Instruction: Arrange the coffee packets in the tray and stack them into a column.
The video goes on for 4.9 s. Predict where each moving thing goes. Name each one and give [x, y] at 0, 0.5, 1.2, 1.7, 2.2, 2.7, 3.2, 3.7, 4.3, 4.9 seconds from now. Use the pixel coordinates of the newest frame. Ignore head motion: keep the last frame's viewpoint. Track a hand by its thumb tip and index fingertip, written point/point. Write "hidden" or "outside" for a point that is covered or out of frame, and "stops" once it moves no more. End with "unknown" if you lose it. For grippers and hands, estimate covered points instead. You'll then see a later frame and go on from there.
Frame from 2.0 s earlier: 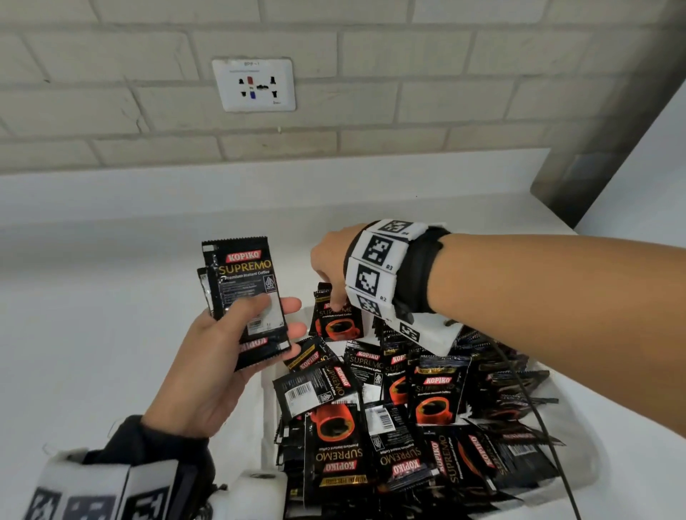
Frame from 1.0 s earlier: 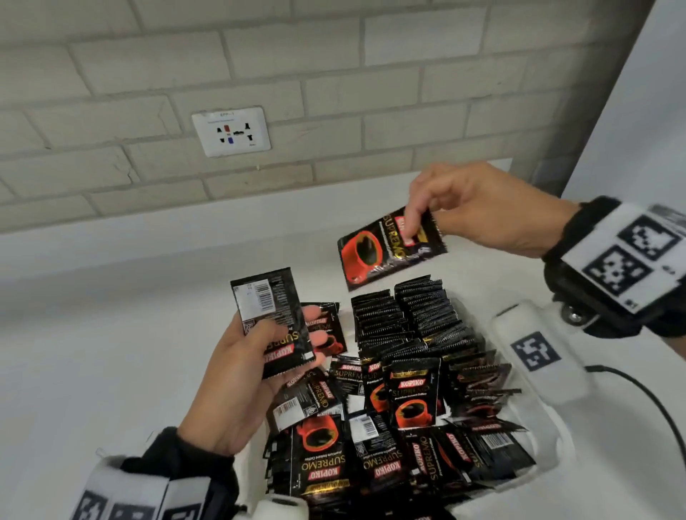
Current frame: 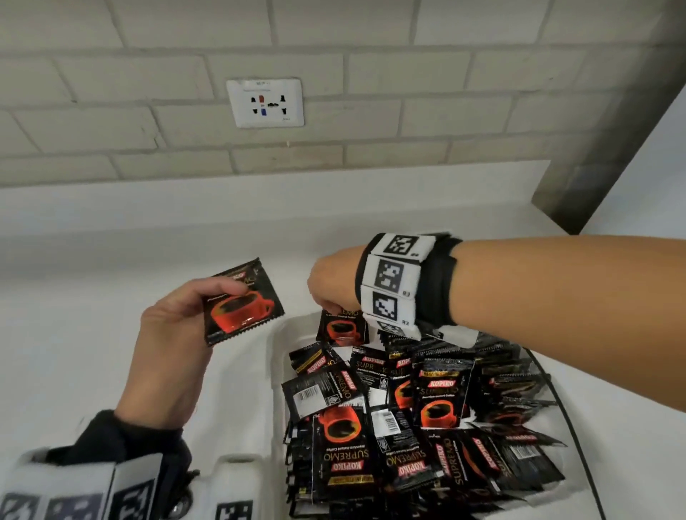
black Kopiko coffee packet: [242, 301] [287, 301] [371, 324] [365, 330] [365, 329] [370, 333] [396, 338] [405, 345] stops
left hand: [239, 312]/[257, 298] [276, 309]/[304, 289] [348, 313]/[364, 289] [336, 306]/[343, 273] [337, 300]/[329, 284] [341, 308]/[326, 292] [369, 321]/[356, 300] [381, 394]/[384, 359] [366, 389]/[376, 369] [390, 416]/[379, 357]
right hand: [333, 297]/[330, 297] [341, 272]/[330, 275] [461, 285]/[442, 274] [647, 387]/[526, 351] [685, 456]/[590, 416] [661, 492]/[591, 460] [676, 498]/[593, 464] [637, 475]/[578, 457] [615, 467]/[554, 450] [602, 466]/[552, 453]

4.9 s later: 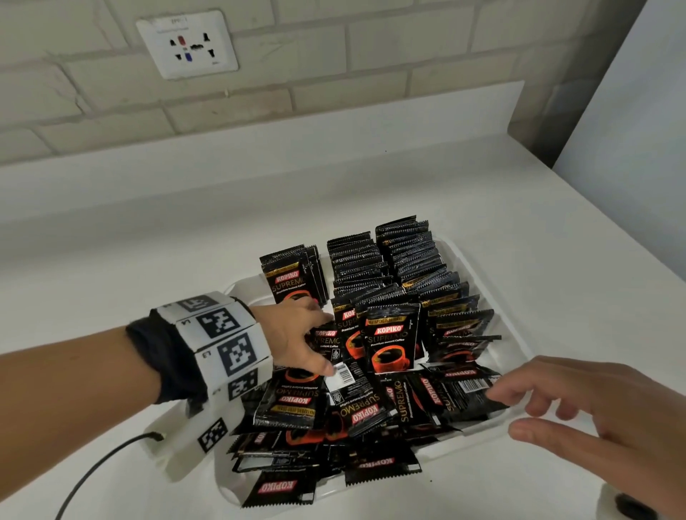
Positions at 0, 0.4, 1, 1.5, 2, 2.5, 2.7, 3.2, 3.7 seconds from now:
black Kopiko coffee packet: [292, 286] [292, 286] [292, 286] [292, 286] [292, 286] [292, 286] [292, 286] [295, 300] [293, 291]
bunch of black coffee packets: hidden hidden [283, 359] [278, 372] [269, 384] [269, 378] stops
left hand: [340, 365]/[335, 310] [315, 370]/[329, 323] [295, 373]/[308, 342] [302, 371]/[310, 341] [307, 349]/[318, 325] [304, 308]/[302, 311] [297, 265]/[294, 239] [298, 280]/[302, 249] [292, 269]/[290, 231]

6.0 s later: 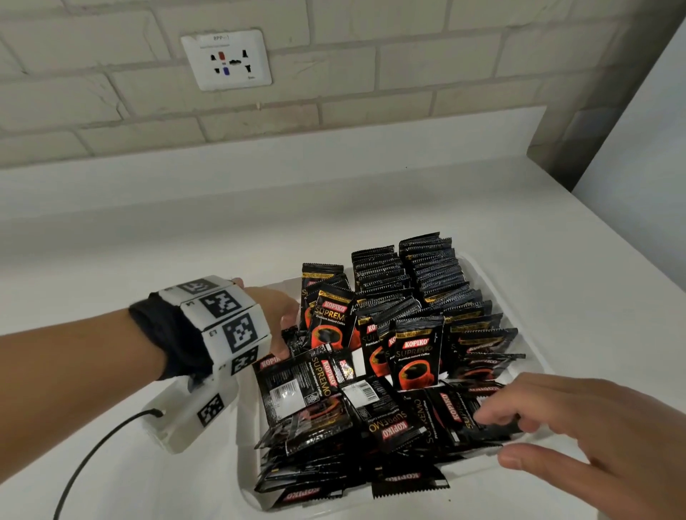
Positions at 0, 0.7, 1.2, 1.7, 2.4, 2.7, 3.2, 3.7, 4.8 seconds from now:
bunch of black coffee packets: [299, 385] [299, 387] [299, 388] [297, 396] [300, 394] hidden hidden hidden [424, 284]

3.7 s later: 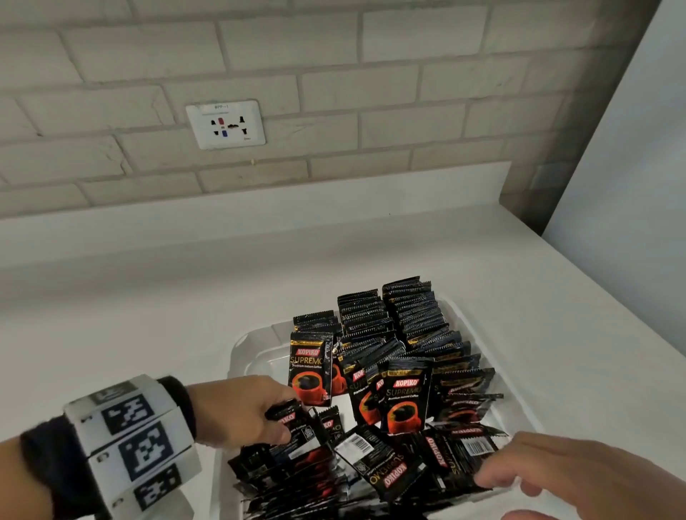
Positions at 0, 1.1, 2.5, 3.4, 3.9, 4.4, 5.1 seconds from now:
bunch of black coffee packets: hidden [401, 328] [368, 310] [374, 314] [348, 334] [361, 348] [344, 336]
black Kopiko coffee packet: hidden hidden [423, 337] [421, 317] [371, 346] [389, 362] [387, 342]

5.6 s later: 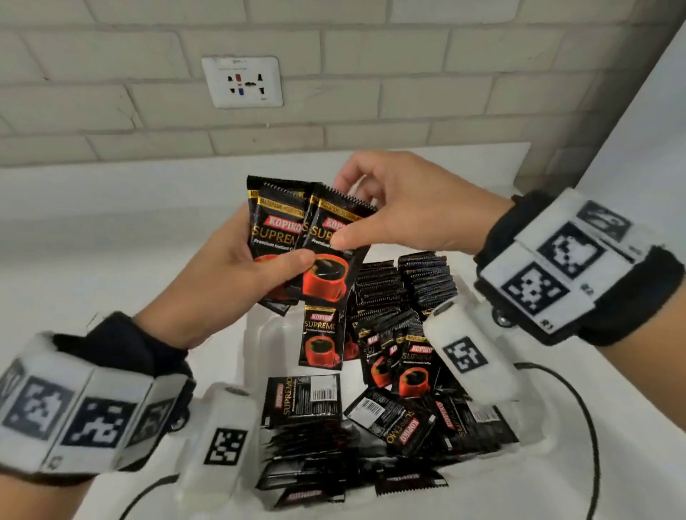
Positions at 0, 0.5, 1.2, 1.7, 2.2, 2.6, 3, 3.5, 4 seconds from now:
bunch of black coffee packets: [284, 241] [196, 253] [265, 339] [303, 352] [295, 280] [373, 274] [384, 281] [376, 285] [369, 277]
black Kopiko coffee packet: [334, 247] [322, 306] [320, 304] [318, 303] hidden hidden hidden hidden hidden
black Kopiko coffee packet: hidden hidden hidden hidden hidden [375, 280] [395, 285] [417, 287] [419, 279]
left hand: [311, 255]/[310, 211] [220, 248]/[235, 234] [299, 355]/[300, 349] [323, 355]/[321, 354] [321, 278]/[330, 272] [379, 257]/[392, 259] [383, 274]/[385, 265] [375, 278]/[380, 273] [389, 283]/[383, 264]
right hand: [323, 242]/[330, 203] [308, 295]/[307, 276] [309, 307]/[306, 293] [328, 267]/[324, 251] [338, 254]/[350, 251] [378, 288]/[388, 277] [389, 285]/[407, 261] [406, 286]/[406, 259] [404, 281]/[402, 255]

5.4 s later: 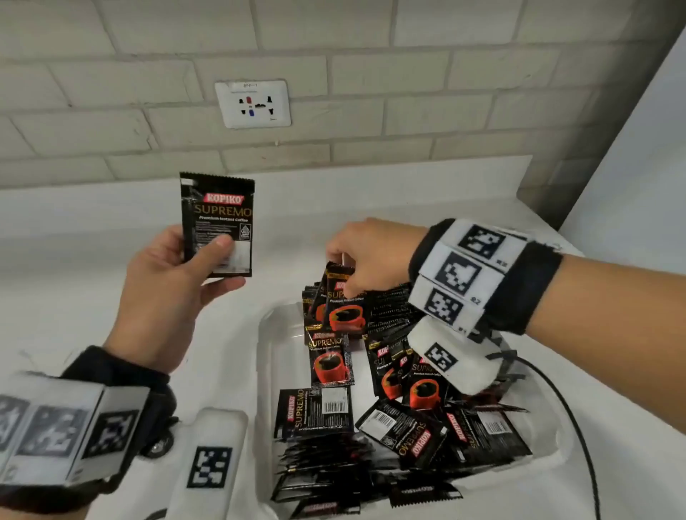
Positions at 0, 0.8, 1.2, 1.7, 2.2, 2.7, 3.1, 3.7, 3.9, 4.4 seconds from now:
bunch of black coffee packets: [218, 225] [247, 252] [247, 270] [311, 270] [326, 333] [330, 347] [333, 348] [330, 343] [332, 343] [344, 345]
black Kopiko coffee packet: [346, 299] [322, 337] [325, 335] [328, 335] hidden hidden hidden hidden hidden hidden
left hand: [226, 234]/[225, 226] [250, 261]/[250, 252] [257, 270]/[253, 263] [322, 314]/[301, 292] [325, 344]/[297, 309] [336, 344]/[321, 330] [342, 341]/[326, 329] [335, 334]/[316, 321] [337, 335]/[318, 323] [339, 379]/[335, 352]
right hand: [336, 290]/[327, 269] [314, 316]/[317, 312] [315, 294]/[325, 293] [312, 261]/[316, 252] [315, 316]/[319, 301] [338, 258]/[333, 254] [350, 280]/[350, 274] [332, 269]/[330, 269] [337, 263]/[327, 257] [447, 341]/[429, 338]

